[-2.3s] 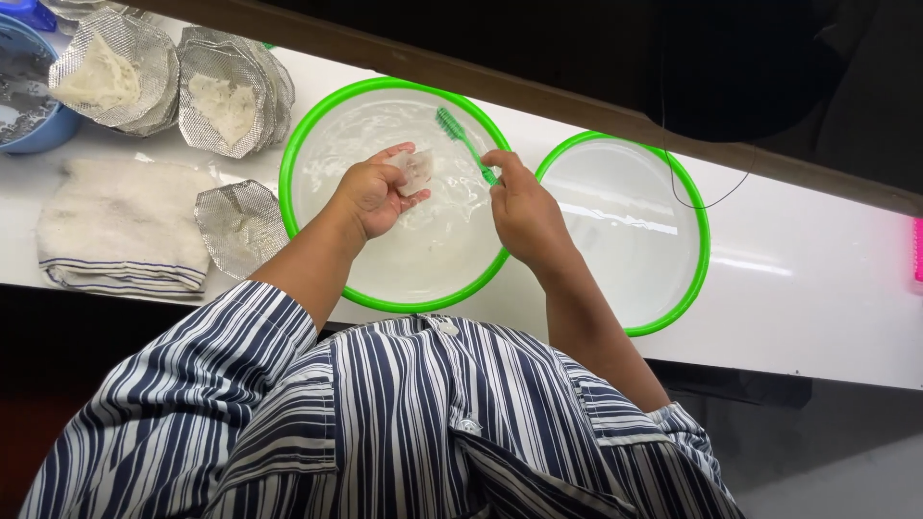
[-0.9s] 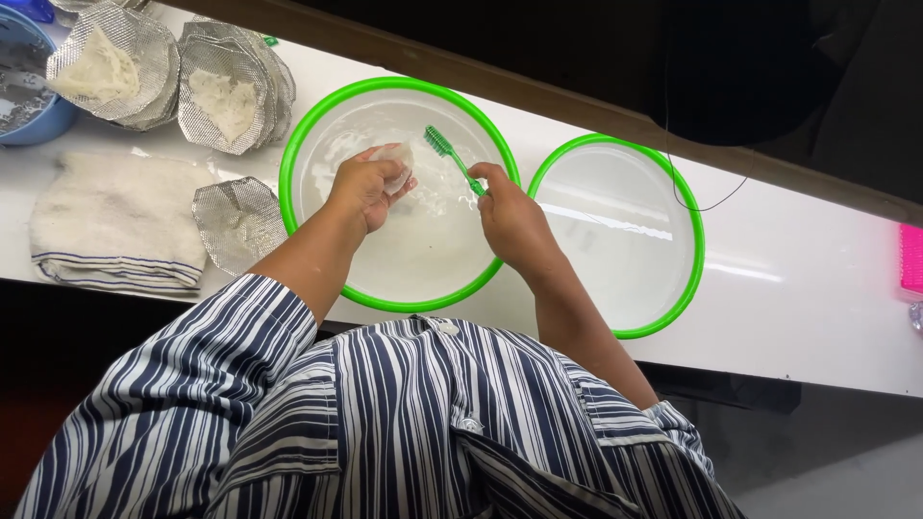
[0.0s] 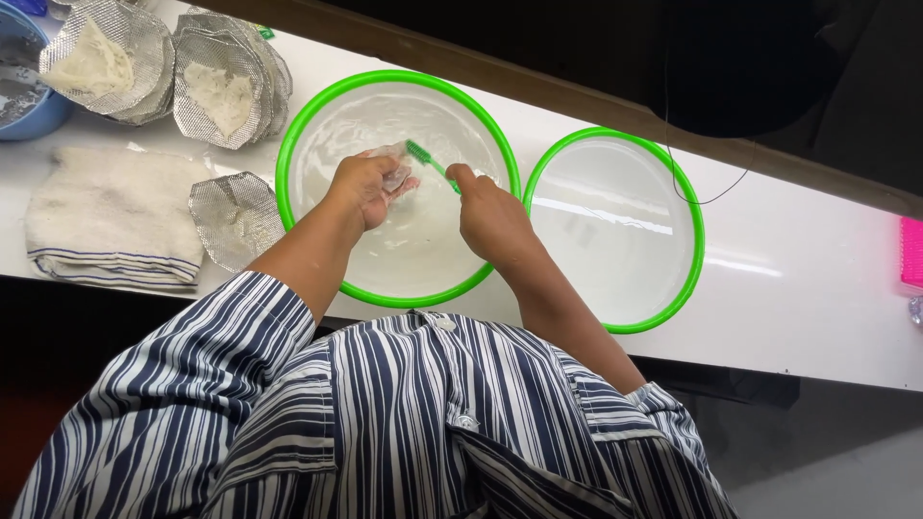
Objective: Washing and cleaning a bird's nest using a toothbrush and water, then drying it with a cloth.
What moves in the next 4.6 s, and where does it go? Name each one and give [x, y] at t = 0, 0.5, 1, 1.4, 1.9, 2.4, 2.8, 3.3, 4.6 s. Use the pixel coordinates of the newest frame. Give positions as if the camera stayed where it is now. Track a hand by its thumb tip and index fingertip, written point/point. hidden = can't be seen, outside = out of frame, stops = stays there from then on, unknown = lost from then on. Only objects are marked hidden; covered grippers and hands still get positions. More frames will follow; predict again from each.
green toothbrush: [448, 179] [467, 174] [437, 196] [432, 196] [440, 183] [475, 162] [452, 170] [450, 189] [458, 162]
left hand: [398, 159]/[389, 151] [399, 161]/[392, 146] [399, 186]/[404, 139] [403, 189]/[408, 148] [406, 194]/[413, 153] [410, 174]/[400, 146] [400, 165]/[395, 153] [403, 169]/[398, 157] [396, 168]/[397, 154]
right hand: [470, 197]/[454, 180] [486, 192]/[469, 169] [463, 207]/[444, 190] [459, 210]/[441, 192] [460, 201]/[441, 180] [491, 191]/[476, 165] [472, 198]/[454, 176] [471, 200]/[452, 180] [475, 190]/[460, 167]

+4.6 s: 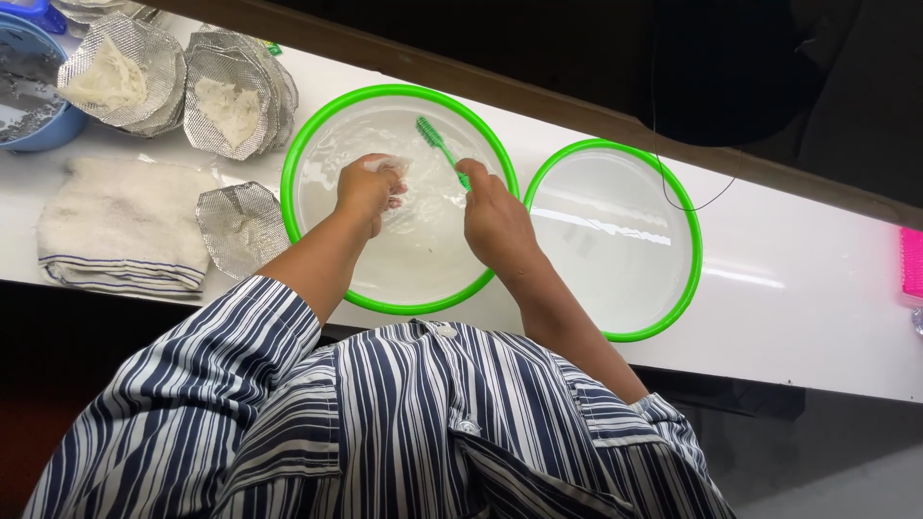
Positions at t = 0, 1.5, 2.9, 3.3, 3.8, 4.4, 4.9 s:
green toothbrush: [457, 170] [467, 156] [455, 220] [676, 230] [624, 259] [653, 242] [633, 249]
white bird's nest piece: [387, 172] [392, 164] [391, 160] [515, 152] [587, 216] stops
left hand: [397, 176]/[398, 163] [394, 153]/[397, 139] [401, 176]/[388, 151] [503, 157]/[518, 129] [578, 224]/[583, 202] [581, 223]/[582, 199] [573, 224]/[577, 199]
right hand: [474, 197]/[459, 175] [486, 182]/[469, 155] [489, 240]/[466, 215] [663, 276]/[678, 250] [631, 294]/[625, 267] [648, 286]/[649, 254] [635, 287]/[627, 260]

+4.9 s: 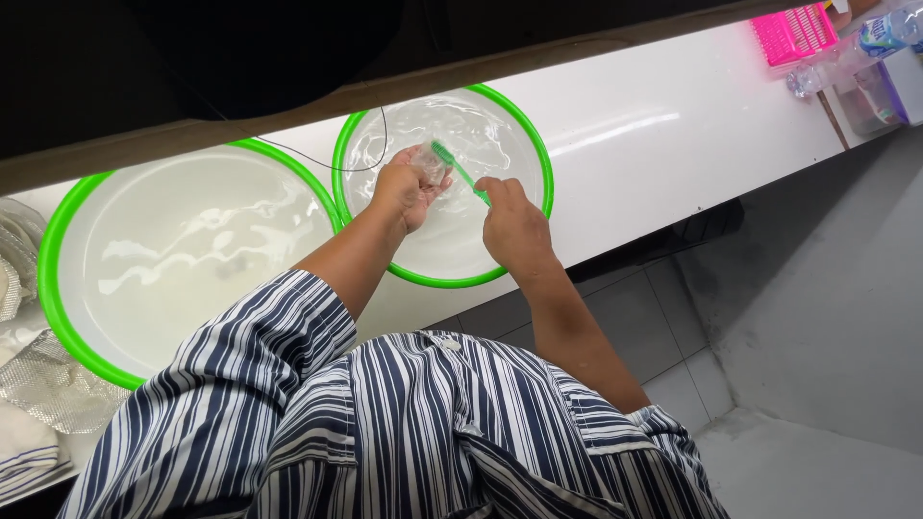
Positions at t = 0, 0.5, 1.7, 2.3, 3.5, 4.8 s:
green toothbrush: [472, 183] [460, 192] [445, 292] [401, 299] stops
white bird's nest piece: [428, 164] [424, 167] [183, 151] outside [12, 403] outside
white cloth with dark stripes: [20, 435] [20, 435] [20, 435] [20, 435] [16, 393] outside
left hand: [423, 181]/[418, 153] [386, 139]/[423, 148] [168, 155]/[174, 133] outside [3, 430]/outside outside
right hand: [497, 216]/[477, 194] [488, 220]/[471, 192] [469, 305]/[458, 303] [359, 329]/[343, 326] [52, 405]/[46, 402] outside

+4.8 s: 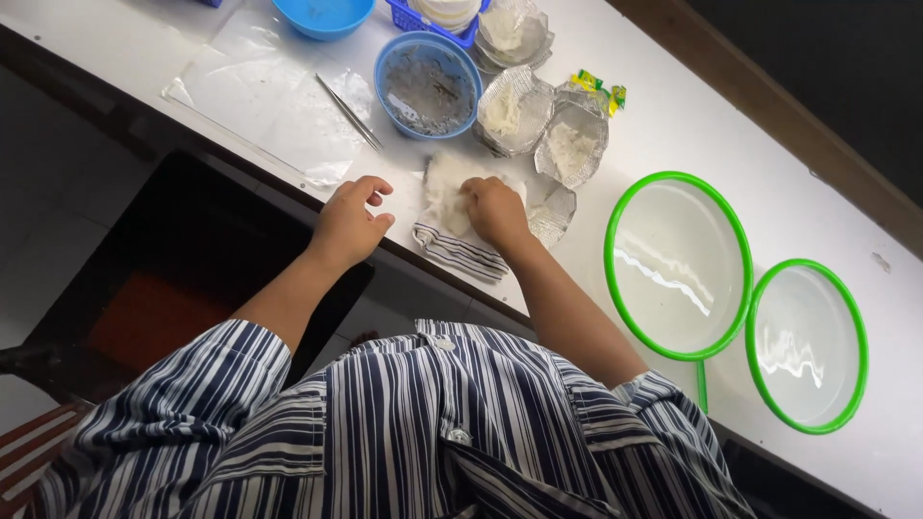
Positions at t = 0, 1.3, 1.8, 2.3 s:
white bird's nest piece: [464, 205] [629, 223] [586, 223] [429, 96]
silver mesh tray: [547, 213] [546, 227] [586, 219] [433, 90]
left hand: [388, 220]/[387, 194] [532, 192]/[531, 194] [569, 180]/[564, 182] [379, 76]/[382, 75]
right hand: [470, 200]/[465, 190] [653, 223]/[653, 222] [600, 211]/[599, 204] [624, 191]/[630, 179]

